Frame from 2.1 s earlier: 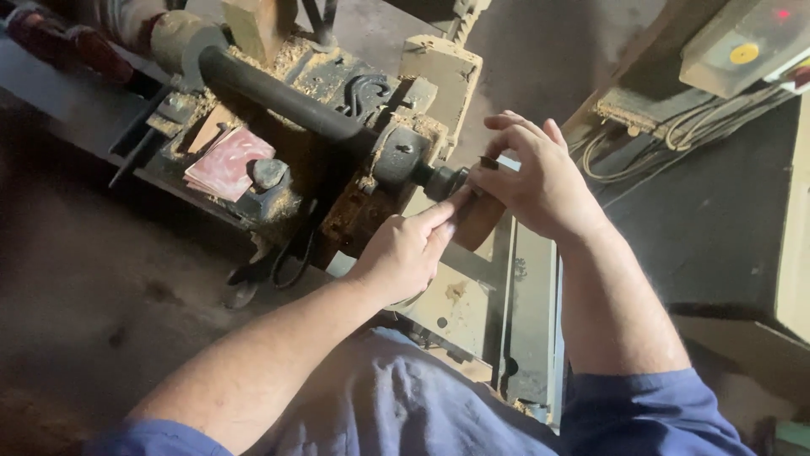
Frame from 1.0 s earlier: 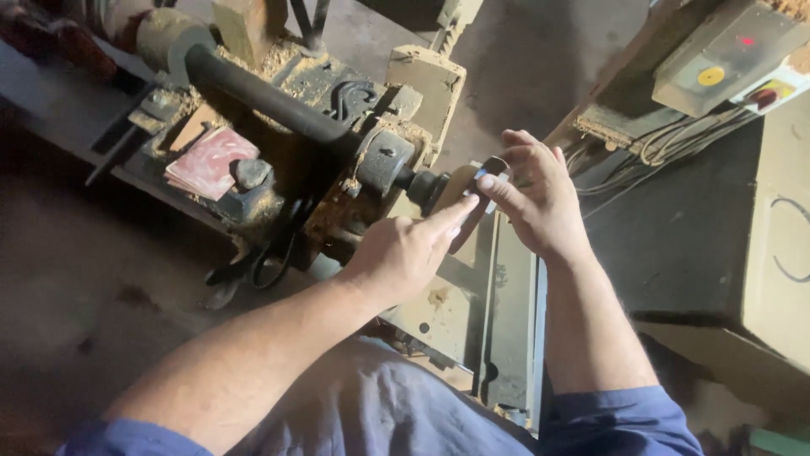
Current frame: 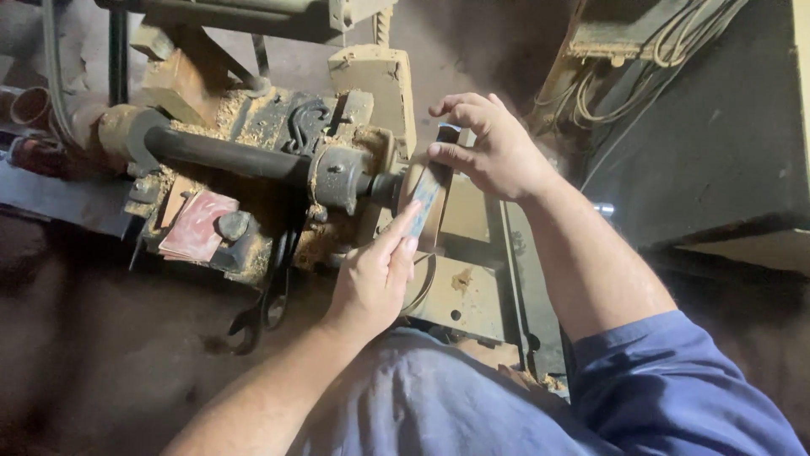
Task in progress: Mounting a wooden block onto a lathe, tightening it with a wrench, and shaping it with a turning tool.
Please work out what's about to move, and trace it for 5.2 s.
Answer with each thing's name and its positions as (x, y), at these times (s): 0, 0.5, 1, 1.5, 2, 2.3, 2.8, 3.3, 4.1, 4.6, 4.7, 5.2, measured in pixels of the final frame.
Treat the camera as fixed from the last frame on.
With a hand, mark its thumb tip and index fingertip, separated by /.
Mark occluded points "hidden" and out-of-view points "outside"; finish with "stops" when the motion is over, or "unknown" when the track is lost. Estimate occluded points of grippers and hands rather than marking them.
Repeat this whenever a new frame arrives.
thin flexible blue-grey strip: (428, 187) (433, 194) (439, 194) (434, 193) (420, 185) (431, 188) (429, 189) (421, 188) (426, 192) (409, 186) (406, 187) (431, 188)
left hand: (409, 246)/(417, 208) (420, 248)/(432, 208) (418, 252)/(429, 215) (412, 250)/(427, 213) (392, 239)/(408, 203) (403, 241)/(418, 203) (411, 249)/(426, 210) (401, 244)/(414, 204) (408, 256)/(417, 210) (393, 244)/(402, 202) (385, 247)/(396, 203) (419, 250)/(430, 211)
right hand: (429, 149)/(446, 141) (433, 154)/(454, 151) (437, 156)/(455, 151) (437, 154)/(452, 152) (424, 150)/(440, 146) (435, 152)/(448, 148) (431, 149)/(443, 147) (423, 148)/(432, 149) (425, 156)/(442, 152) (413, 151)/(429, 145) (414, 152)/(429, 147) (430, 156)/(445, 155)

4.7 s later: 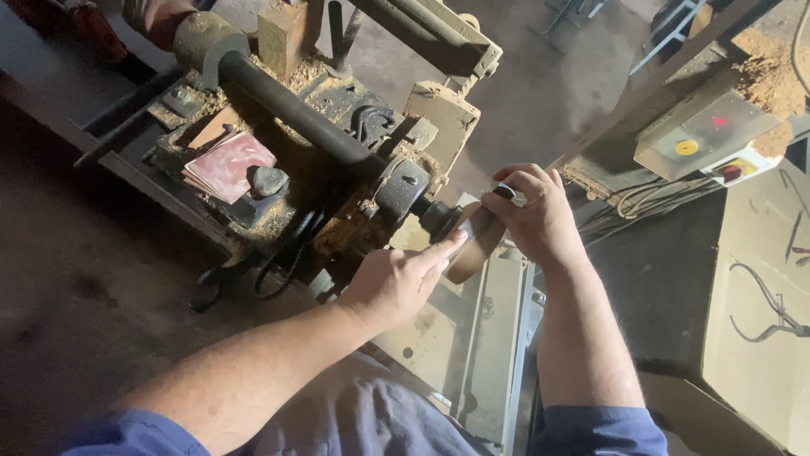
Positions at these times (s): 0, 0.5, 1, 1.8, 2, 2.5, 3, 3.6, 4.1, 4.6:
thin flexible blue-grey strip: (471, 224) (489, 235) (484, 233) (470, 227) (456, 290) (467, 346) (443, 332) (424, 294) (412, 270) (425, 254)
left hand: (434, 267)/(464, 234) (452, 281)/(480, 252) (444, 278)/(476, 249) (430, 267)/(456, 238) (415, 300)/(421, 258) (434, 383)/(430, 378) (423, 346)/(419, 353) (411, 312)/(407, 301) (406, 278)/(406, 290) (417, 276)/(416, 284)
right hand: (486, 198)/(499, 200) (502, 209)/(514, 213) (500, 203)/(511, 206) (487, 205)/(501, 207) (496, 277)/(513, 276) (483, 347)/(495, 340) (472, 340)/(470, 310) (450, 358)/(452, 330) (401, 344)/(412, 302) (387, 342)/(396, 291)

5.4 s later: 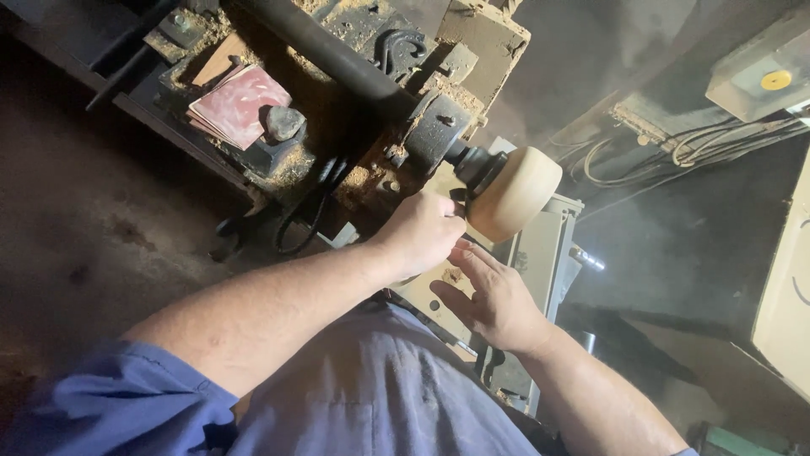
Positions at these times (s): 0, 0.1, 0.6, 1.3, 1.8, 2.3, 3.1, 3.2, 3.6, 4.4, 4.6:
thin flexible blue-grey strip: (458, 206) (460, 211) (457, 209) (465, 228) (476, 240) (525, 266) (504, 271) (497, 267) (490, 251) (489, 256) (486, 257)
left hand: (454, 228)/(449, 240) (454, 230)/(453, 245) (454, 230)/(449, 242) (464, 237)/(459, 254) (477, 241)/(471, 261) (487, 286)/(491, 302) (474, 287)/(476, 269) (483, 298)/(478, 270) (467, 288)/(462, 278) (461, 285)/(467, 268) (459, 287)/(463, 271)
right hand: (425, 286)/(430, 249) (430, 282)/(434, 254) (429, 282)/(433, 256) (441, 280)/(450, 266) (449, 296)/(464, 281) (497, 304)/(504, 304) (535, 271)/(541, 250) (533, 262)/(537, 247) (512, 236)/(517, 222) (505, 238)/(513, 230) (503, 240)/(509, 232)

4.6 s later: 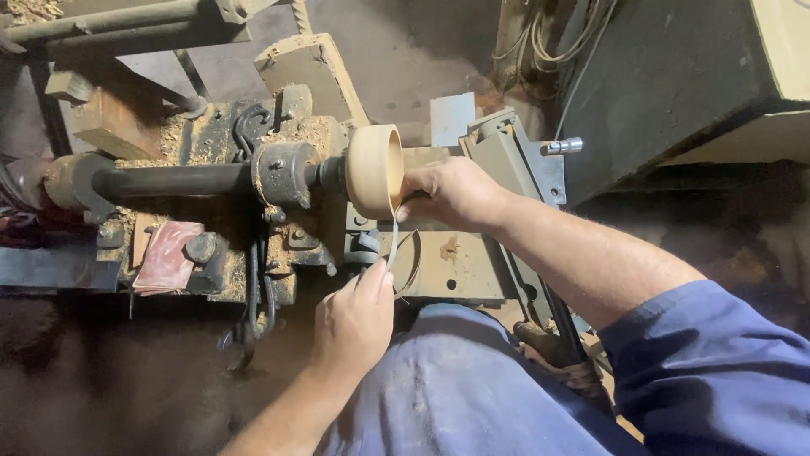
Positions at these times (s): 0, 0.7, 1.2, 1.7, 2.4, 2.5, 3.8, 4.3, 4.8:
thin flexible blue-grey strip: (395, 237) (395, 234) (395, 239) (392, 224) (372, 183) (375, 182) (320, 182) (324, 173) (323, 174)
left hand: (385, 278)/(386, 261) (386, 271)/(386, 254) (386, 278)/(387, 261) (386, 273)/(383, 257) (381, 233)/(383, 193) (385, 230)/(387, 192) (315, 246)/(314, 206) (328, 236)/(328, 187) (325, 237)/(319, 188)
right hand: (400, 214)/(401, 203) (401, 207)/(401, 198) (397, 216)/(400, 205) (394, 206)/(401, 191) (362, 162)/(371, 146) (361, 162)/(369, 147) (330, 159)/(329, 148) (328, 159)/(329, 147) (328, 152)/(331, 148)

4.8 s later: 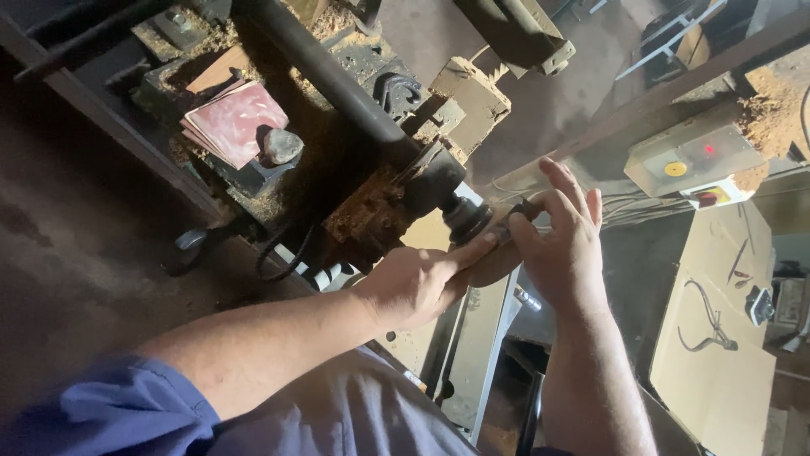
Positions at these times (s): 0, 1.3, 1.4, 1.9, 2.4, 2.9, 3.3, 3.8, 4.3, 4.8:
thin flexible blue-grey strip: (501, 232) (539, 272) (542, 272) (535, 271) (534, 274) (544, 274) (527, 268) (512, 248) (505, 258) (491, 236)
left hand: (459, 275)/(488, 237) (512, 309)/(536, 299) (516, 308)/(539, 298) (516, 307)/(532, 296) (512, 311)/(524, 301) (514, 312)/(551, 294) (489, 306)/(523, 274) (466, 283)/(502, 256) (448, 280)/(476, 275) (431, 271)/(458, 255)
right hand: (520, 222)/(520, 220) (545, 250)/(561, 248) (546, 249)/(563, 247) (545, 242)/(555, 241) (545, 249)/(555, 248) (549, 254)/(561, 253) (544, 254)/(555, 255) (528, 239)/(546, 231) (518, 255)/(540, 253) (502, 228)/(524, 224)

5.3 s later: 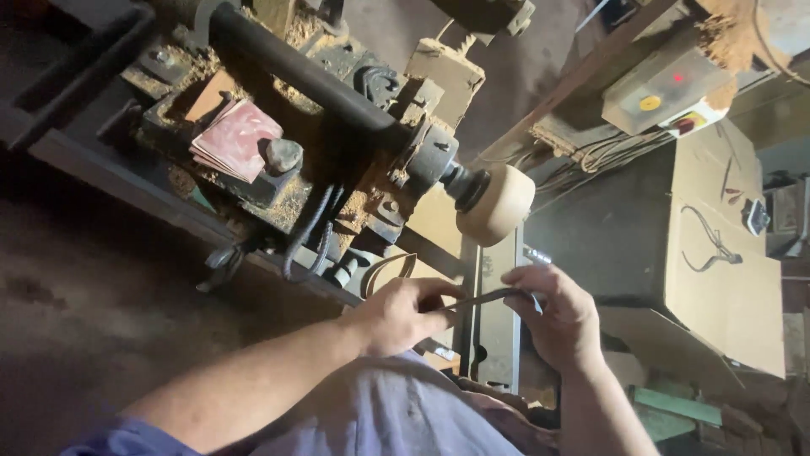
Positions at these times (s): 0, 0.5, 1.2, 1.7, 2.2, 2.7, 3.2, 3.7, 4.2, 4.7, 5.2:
thin flexible blue-grey strip: (486, 298) (461, 288) (446, 251) (457, 224) (463, 216) (461, 215) (462, 220) (468, 226) (459, 253) (467, 275) (460, 230)
left hand: (453, 322)/(465, 295) (433, 299)/(426, 304) (435, 267)/(439, 257) (452, 241)/(443, 253) (457, 234)/(448, 245) (447, 227)/(441, 243) (449, 233)/(443, 249) (466, 237)/(466, 258) (466, 245)/(472, 257) (472, 246)/(484, 261) (460, 239)/(454, 257)
right hand: (501, 291)/(510, 282) (481, 297)/(478, 267) (457, 297)/(458, 270) (465, 311)/(455, 280) (466, 313)/(457, 283) (469, 316)/(457, 287) (466, 314)/(462, 274) (459, 322)/(471, 248) (467, 319)/(478, 246) (480, 310)/(483, 252) (467, 327)/(474, 253)

